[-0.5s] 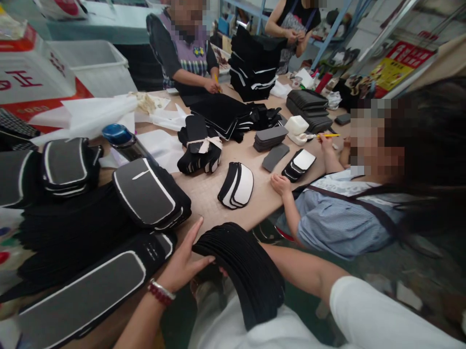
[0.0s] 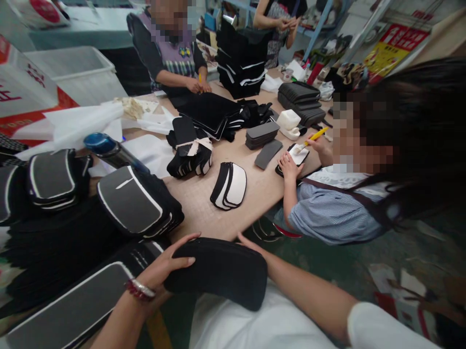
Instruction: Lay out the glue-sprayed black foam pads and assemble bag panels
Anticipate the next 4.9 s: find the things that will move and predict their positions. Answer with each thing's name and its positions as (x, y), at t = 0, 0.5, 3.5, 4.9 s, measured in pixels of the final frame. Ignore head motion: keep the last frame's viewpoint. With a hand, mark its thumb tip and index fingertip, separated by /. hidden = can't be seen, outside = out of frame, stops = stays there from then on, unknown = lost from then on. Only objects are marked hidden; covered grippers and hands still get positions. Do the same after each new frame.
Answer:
stack of long black foam pads: (218, 271) (235, 237) (236, 238) (230, 243)
left hand: (194, 258)/(199, 236) (228, 215)/(223, 210) (228, 205)/(219, 210) unknown
right hand: (254, 233)/(243, 241) (260, 228)/(255, 233) (260, 240)/(251, 242) (253, 223)/(250, 226)

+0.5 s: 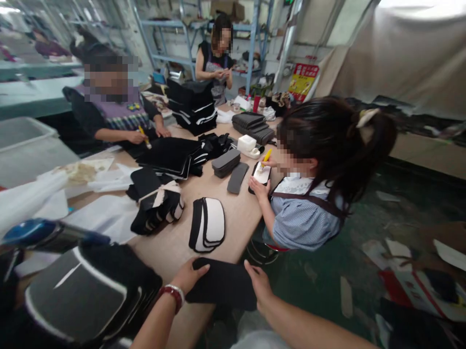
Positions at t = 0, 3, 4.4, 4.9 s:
stack of long black foam pads: (222, 283) (226, 283) (219, 291) (204, 286)
left hand: (211, 259)/(205, 255) (211, 246)/(204, 254) unknown
right hand: (249, 259)/(246, 266) (255, 270)/(248, 276) (241, 256)/(239, 260) (229, 253)/(231, 254)

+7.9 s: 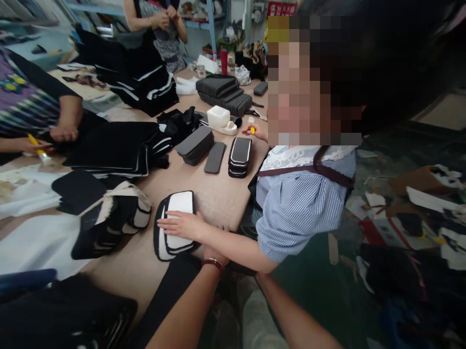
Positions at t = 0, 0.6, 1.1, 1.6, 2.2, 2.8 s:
right hand: (176, 205)/(162, 211) (288, 343)/(272, 315) outside outside (190, 320)/(183, 309) (178, 277)/(182, 267)

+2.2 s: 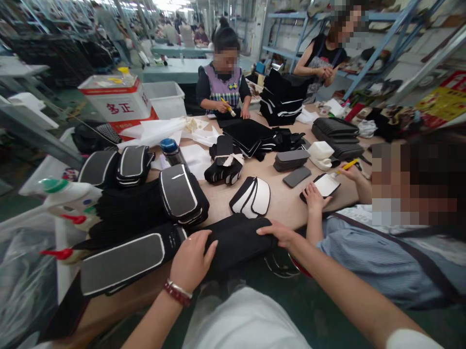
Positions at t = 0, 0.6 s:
stack of long black foam pads: (234, 242) (221, 234)
left hand: (216, 244)/(214, 233) (197, 257)/(198, 261)
right hand: (261, 235)/(256, 229) (250, 217)/(251, 215)

